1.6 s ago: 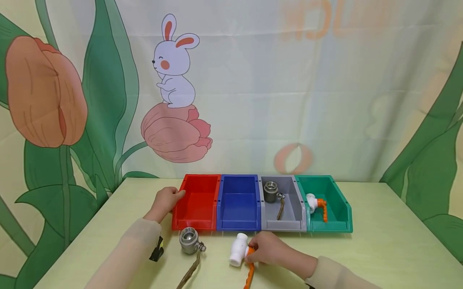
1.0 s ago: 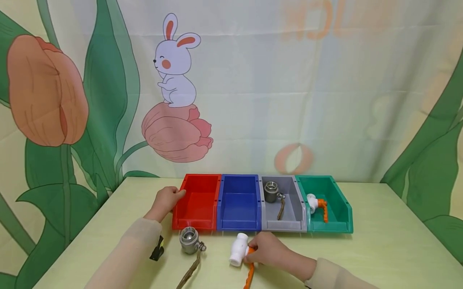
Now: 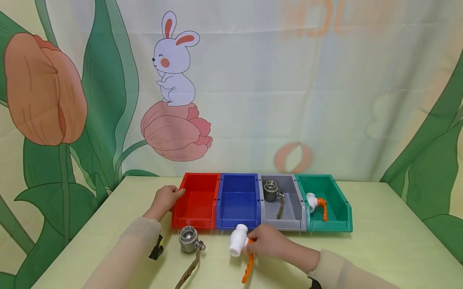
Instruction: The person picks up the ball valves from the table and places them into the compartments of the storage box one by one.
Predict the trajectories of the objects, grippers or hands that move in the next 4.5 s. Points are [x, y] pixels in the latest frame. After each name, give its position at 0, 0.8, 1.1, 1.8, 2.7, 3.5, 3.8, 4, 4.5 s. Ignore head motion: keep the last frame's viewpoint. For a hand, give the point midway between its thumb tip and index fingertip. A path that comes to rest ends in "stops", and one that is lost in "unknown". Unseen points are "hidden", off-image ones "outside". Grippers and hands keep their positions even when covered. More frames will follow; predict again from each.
white plastic ball valve with orange handle: [242, 242] [240, 214] [240, 206] [242, 190] [238, 183] [235, 185] [235, 187] stops
right hand: [243, 240] [242, 214] [241, 208] [242, 193] [238, 185] [236, 185] stops

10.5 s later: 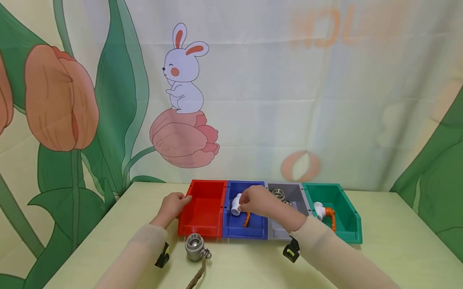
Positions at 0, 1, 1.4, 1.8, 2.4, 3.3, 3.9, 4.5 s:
right hand: [234, 202] [225, 229] [215, 238] [208, 240] [202, 246] [203, 248] [207, 244] [207, 240]

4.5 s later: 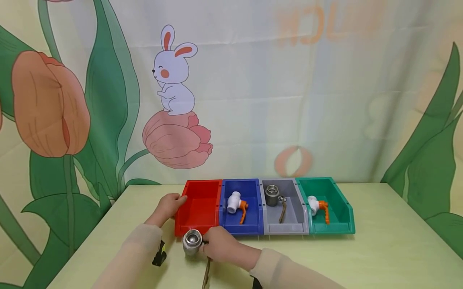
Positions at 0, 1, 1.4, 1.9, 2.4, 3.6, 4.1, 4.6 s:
steel ball valve with brown handle: [194, 245] [196, 213] [198, 200] [198, 191] [200, 185] [195, 189] [197, 191] [196, 193]
right hand: [204, 239] [202, 212] [203, 201] [203, 191] [205, 185] [198, 186] stops

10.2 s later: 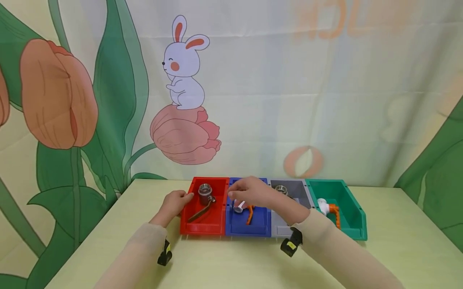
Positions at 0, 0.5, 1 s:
right hand: [224, 189] [240, 197] [257, 208]

